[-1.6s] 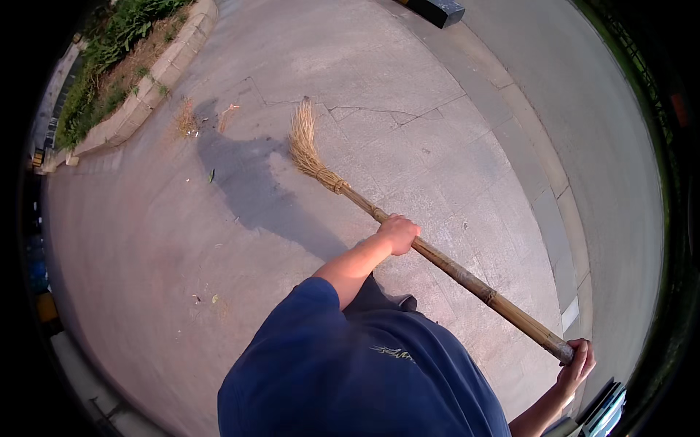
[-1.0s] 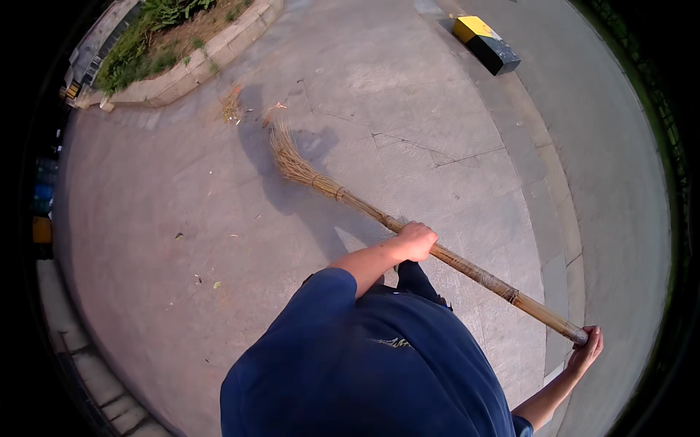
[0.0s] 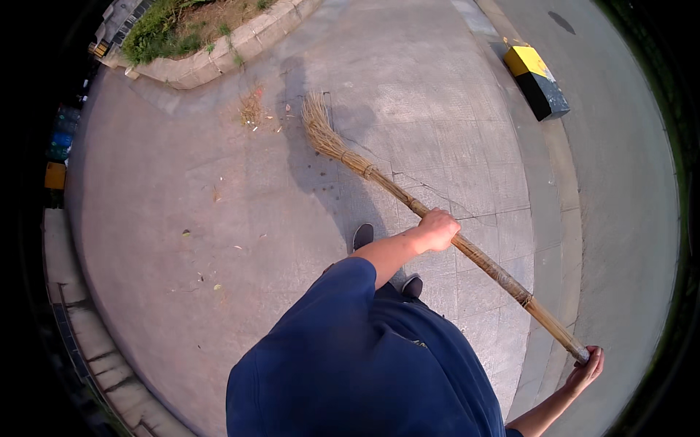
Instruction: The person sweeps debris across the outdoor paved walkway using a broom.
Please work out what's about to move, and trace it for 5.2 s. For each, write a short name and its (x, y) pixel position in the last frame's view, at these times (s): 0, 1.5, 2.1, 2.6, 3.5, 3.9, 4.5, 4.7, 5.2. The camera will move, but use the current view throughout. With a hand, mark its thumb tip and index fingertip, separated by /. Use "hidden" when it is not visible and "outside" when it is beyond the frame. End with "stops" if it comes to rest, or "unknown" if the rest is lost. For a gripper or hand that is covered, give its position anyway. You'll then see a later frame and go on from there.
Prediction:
straw broom with bamboo handle: (413, 204) (321, 76) (235, 157) (308, 101) (282, 109) (249, 93) (231, 131) (231, 150) (171, 120)
left hand: (445, 237)/(447, 235) (359, 104)/(365, 104) (279, 159)/(280, 158) (358, 101)/(359, 101) (321, 118)/(323, 115) (291, 103)/(294, 101) (252, 97)/(254, 96) (255, 111)/(254, 111) (203, 98)/(199, 98)
right hand: (600, 349)/(587, 353) (507, 139)/(506, 157) (405, 63)/(404, 79) (549, 30)/(543, 43) (505, 70)/(500, 87) (392, 11)/(399, 28) outside outside outside

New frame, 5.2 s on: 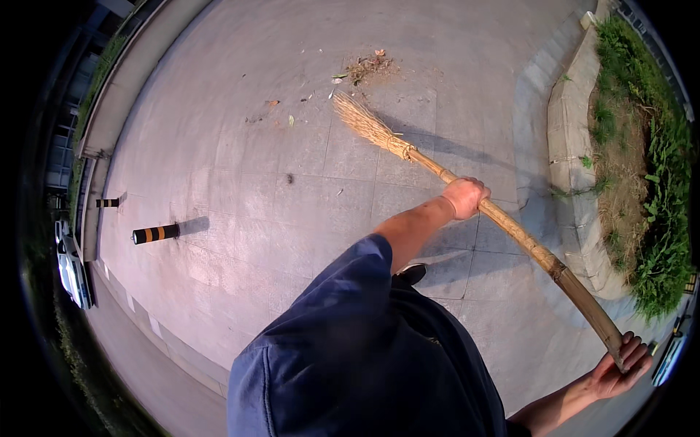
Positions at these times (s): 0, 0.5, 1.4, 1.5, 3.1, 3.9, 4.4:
straw broom with bamboo handle: (444, 175) (411, 225) (459, 60) (455, 85) (537, 91) (385, 127) (404, 56)
left hand: (479, 207)/(481, 200) (453, 245)/(453, 237) (497, 104)/(499, 99) (491, 124)/(493, 119) (569, 112)/(569, 111) (414, 154)/(412, 152) (443, 79)/(446, 79)
right hand: (644, 364)/(632, 371) (639, 290)/(637, 285) (687, 237)/(691, 219) (678, 247)/(681, 236) unknown

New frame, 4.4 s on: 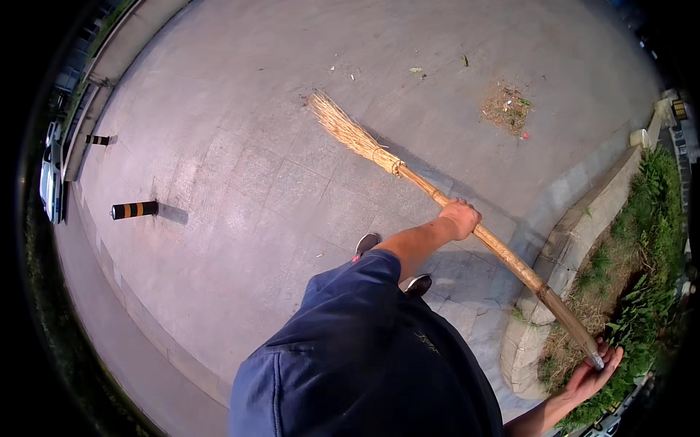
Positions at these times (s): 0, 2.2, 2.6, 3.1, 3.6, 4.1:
straw broom with bamboo handle: (437, 197) (250, 128) (369, 83) (390, 94) (311, 46) (431, 20)
left hand: (464, 226)/(467, 224) (288, 154)/(291, 153) (394, 114)/(396, 116) (405, 131)/(413, 132) (306, 70)/(308, 71) (436, 76)/(439, 77)
right hand: (615, 359)/(618, 346) (446, 116)/(443, 110) (577, 226)/(575, 219) (596, 271)/(603, 260) (408, 54)/(413, 50) (503, 112)/(532, 141)

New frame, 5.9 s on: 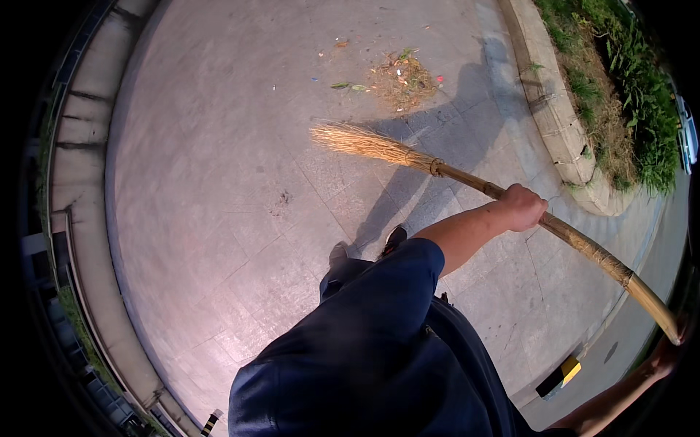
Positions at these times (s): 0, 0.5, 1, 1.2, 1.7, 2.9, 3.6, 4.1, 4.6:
straw broom with bamboo handle: (488, 189) (433, 205) (364, 185) (372, 106) (322, 150) (336, 105) (290, 70) (250, 86) (185, 133)
left hand: (532, 217)/(531, 215) (491, 222)/(488, 218) (424, 186)/(421, 179) (427, 133)/(427, 128) (378, 167)/(376, 163) (383, 132)/(383, 131) (342, 89)/(343, 87) (295, 94)/(296, 93) (210, 161)/(211, 159)

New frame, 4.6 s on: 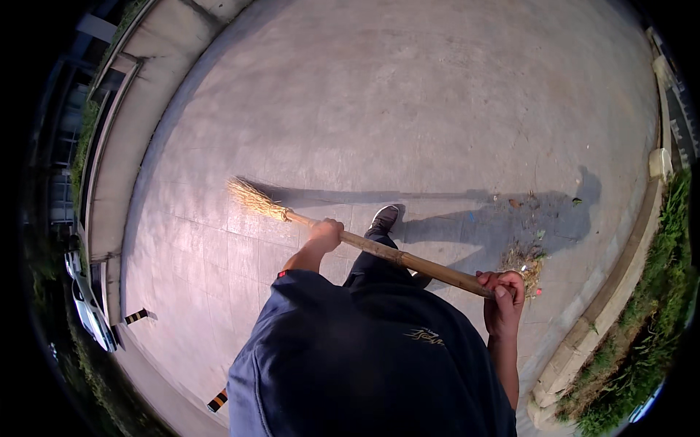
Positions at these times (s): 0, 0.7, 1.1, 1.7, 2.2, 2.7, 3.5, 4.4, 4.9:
straw broom with bamboo handle: (350, 238) (530, 210) (400, 144) (496, 144) (507, 201) (561, 206) (556, 225) (511, 169) (481, 145)
left hand: (342, 237)/(342, 233) (539, 279)/(539, 277) (415, 185)/(416, 184) (495, 197)/(493, 197) (493, 256)/(491, 257) (538, 259)/(536, 260) (527, 217)/(532, 218) (486, 166)/(489, 171) (479, 145)/(484, 148)

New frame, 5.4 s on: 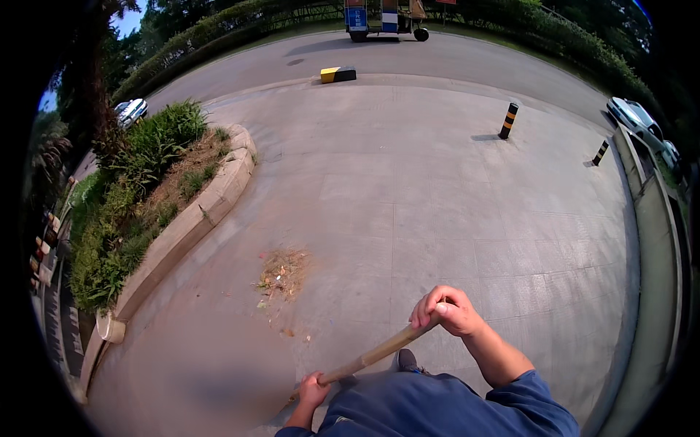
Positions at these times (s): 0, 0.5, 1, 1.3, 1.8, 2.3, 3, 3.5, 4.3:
left hand: (329, 384)/(324, 379) (317, 390)/(312, 383) (315, 390)/(309, 383) (314, 387)/(308, 382) (314, 382)/(311, 378) (317, 382)/(311, 378) (320, 386)/(313, 382) (324, 391)/(319, 382) (328, 387)/(325, 381)
right hand: (439, 306)/(430, 311) (429, 309)/(430, 317) (427, 324)/(428, 329) (426, 317)/(429, 328) (424, 309)/(427, 321) (421, 309)/(424, 317) (426, 305)/(428, 315) (439, 300)/(441, 310) (444, 305)/(446, 311)

